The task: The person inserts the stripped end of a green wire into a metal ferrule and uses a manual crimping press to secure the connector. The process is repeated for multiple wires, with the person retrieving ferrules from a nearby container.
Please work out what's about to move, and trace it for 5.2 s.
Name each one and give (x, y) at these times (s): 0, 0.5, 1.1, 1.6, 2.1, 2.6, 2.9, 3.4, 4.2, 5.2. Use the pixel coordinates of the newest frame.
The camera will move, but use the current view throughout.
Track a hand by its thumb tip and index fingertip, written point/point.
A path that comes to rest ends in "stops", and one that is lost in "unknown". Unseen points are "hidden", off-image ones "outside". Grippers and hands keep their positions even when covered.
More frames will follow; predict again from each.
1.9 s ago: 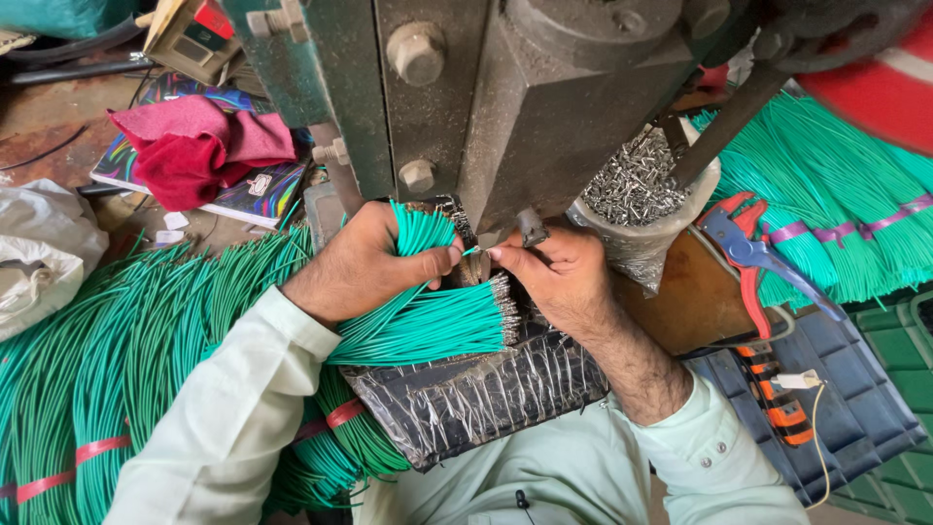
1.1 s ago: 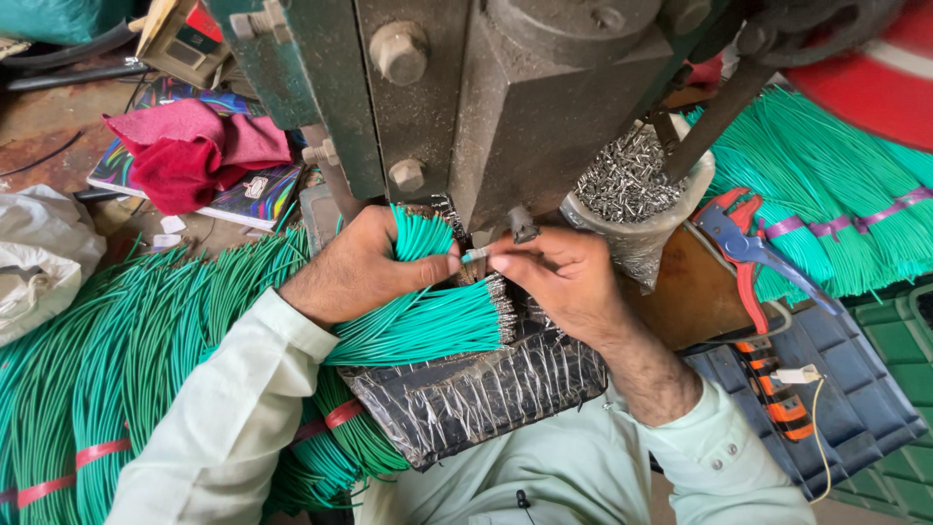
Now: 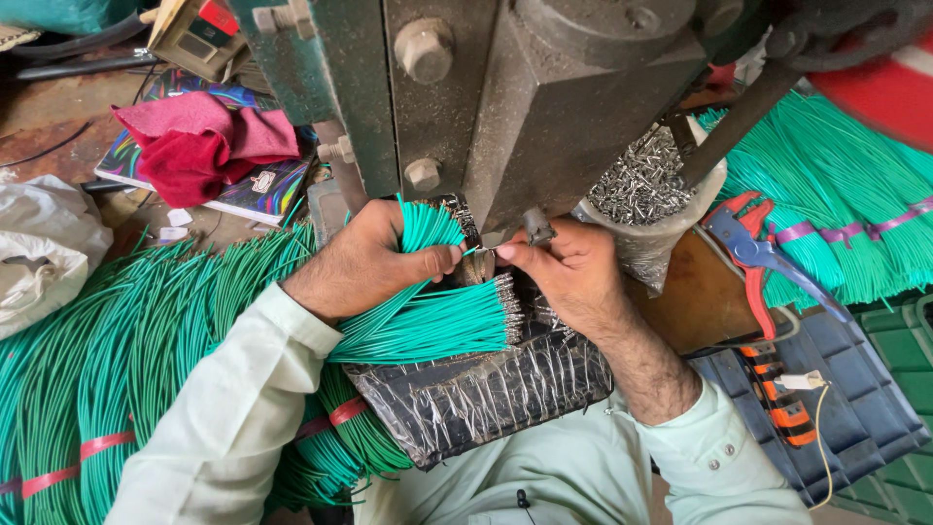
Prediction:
small metal ferrule: hidden hidden hidden (545, 252) (488, 248) (486, 247) (487, 246) hidden hidden hidden
right hand: (507, 249)/(509, 250) (508, 246)/(504, 249) (550, 293)/(543, 287) (555, 245)/(548, 240) (501, 253)/(507, 254) (500, 252)/(505, 255) (502, 255)/(496, 246) (552, 303)/(552, 294) (516, 249)/(512, 243) (550, 304)/(546, 297)

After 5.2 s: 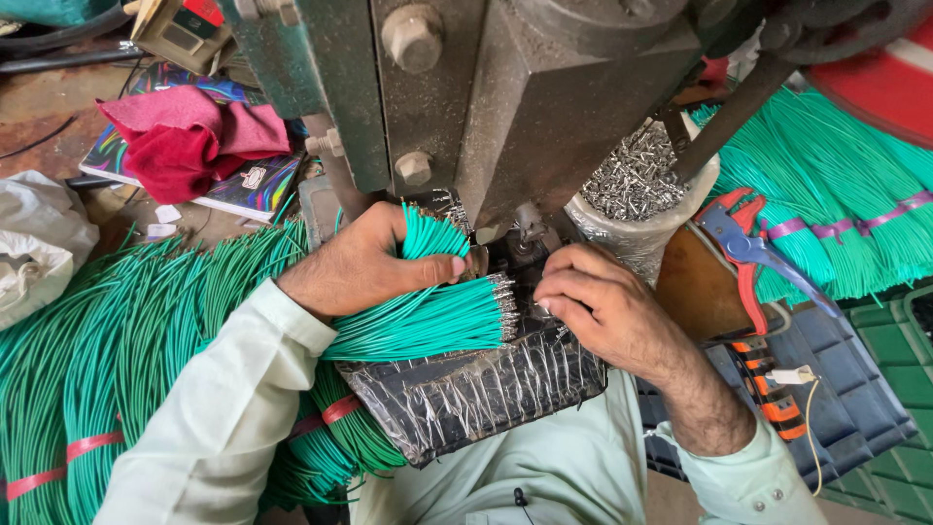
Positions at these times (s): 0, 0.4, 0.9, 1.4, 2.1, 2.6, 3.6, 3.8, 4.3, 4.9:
small metal ferrule: hidden hidden hidden hidden hidden hidden (521, 252) (493, 246) stops
right hand: (547, 304)/(542, 296) (556, 313)/(552, 300) (570, 280)/(558, 268) (509, 249)/(507, 246) (501, 257)/(497, 251) (542, 289)/(544, 277) (538, 254)/(530, 247) (513, 248)/(511, 241) (498, 246)/(494, 240) (505, 261)/(497, 250)

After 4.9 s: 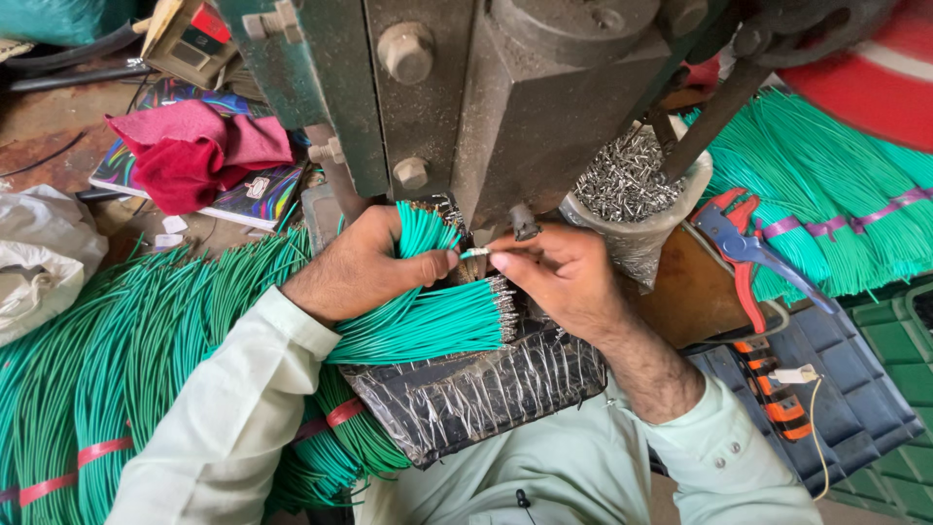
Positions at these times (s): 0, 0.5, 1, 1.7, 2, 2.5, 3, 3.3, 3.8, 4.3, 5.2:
right hand: (501, 263)/(493, 252) (544, 266)/(538, 259) (495, 252)/(500, 253) (543, 278)/(534, 266) (554, 291)/(552, 279) (500, 250)/(500, 245) (498, 247)/(496, 246) (515, 279)/(503, 267) (550, 284)/(548, 278) (497, 246)/(496, 244) (553, 312)/(542, 295)

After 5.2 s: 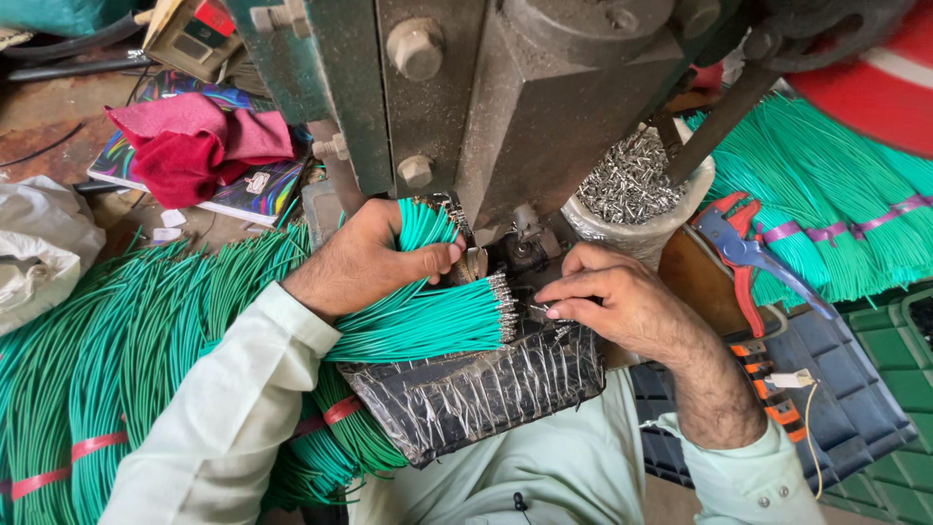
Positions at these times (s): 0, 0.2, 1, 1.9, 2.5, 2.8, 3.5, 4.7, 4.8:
left hand: (452, 258)/(453, 261) (455, 262)/(451, 274) (450, 261)/(447, 264) (455, 265)/(451, 268) (450, 259)/(446, 271) (449, 260)/(446, 270) (454, 273)/(444, 266) (443, 258)/(437, 268) (444, 258)/(435, 267)
right hand: (555, 314)/(543, 296) (549, 291)/(552, 289) (494, 251)/(494, 250) (563, 306)/(564, 294) (507, 246)/(502, 241) (496, 250)/(495, 247) (518, 279)/(506, 268) (491, 247)/(489, 238) (490, 248)/(487, 241)

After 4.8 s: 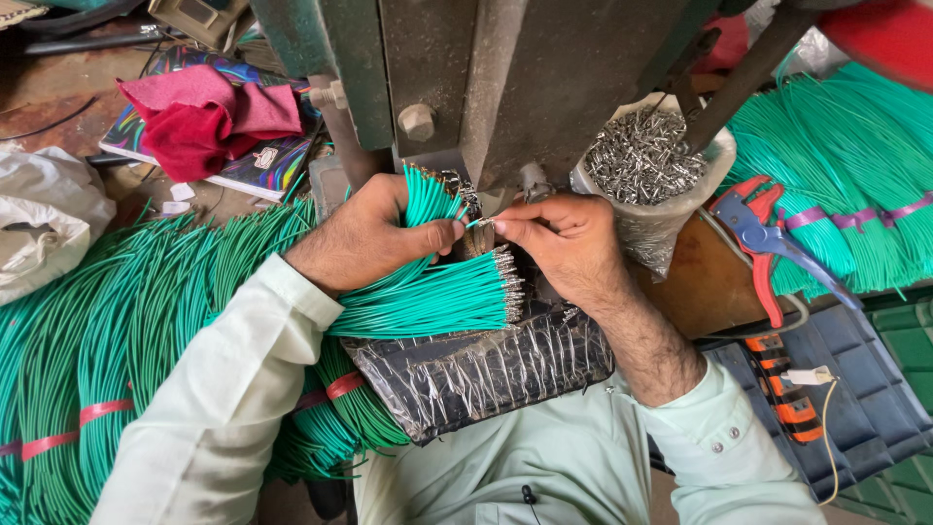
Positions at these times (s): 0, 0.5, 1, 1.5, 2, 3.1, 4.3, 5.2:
right hand: (505, 227)/(502, 220) (504, 227)/(502, 221) (583, 312)/(577, 293) (565, 242)/(559, 232) (508, 229)/(505, 223) (554, 227)/(550, 222) (515, 236)/(510, 229) (507, 231)/(505, 226)

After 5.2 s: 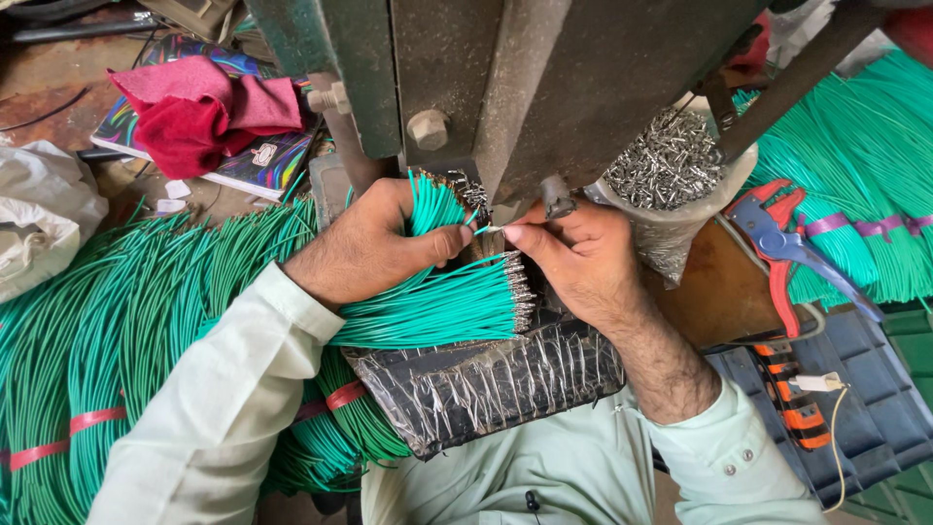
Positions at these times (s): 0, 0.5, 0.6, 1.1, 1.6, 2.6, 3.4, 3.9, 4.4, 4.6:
left hand: (468, 240)/(457, 250) (463, 238)/(457, 245) (467, 248)/(463, 250) (479, 256)/(476, 245) (471, 241)/(467, 252) (469, 240)/(465, 244) (472, 247)/(460, 249) (474, 248)/(459, 253) (468, 241)/(462, 248) (468, 240)/(459, 249)
right hand: (515, 232)/(513, 226) (513, 234)/(511, 226) (525, 248)/(516, 235) (655, 181)/(650, 164) (593, 301)/(579, 292) (517, 231)/(515, 224) (558, 286)/(555, 273) (560, 293)/(559, 282) (541, 235)/(536, 229) (520, 233)/(526, 232)

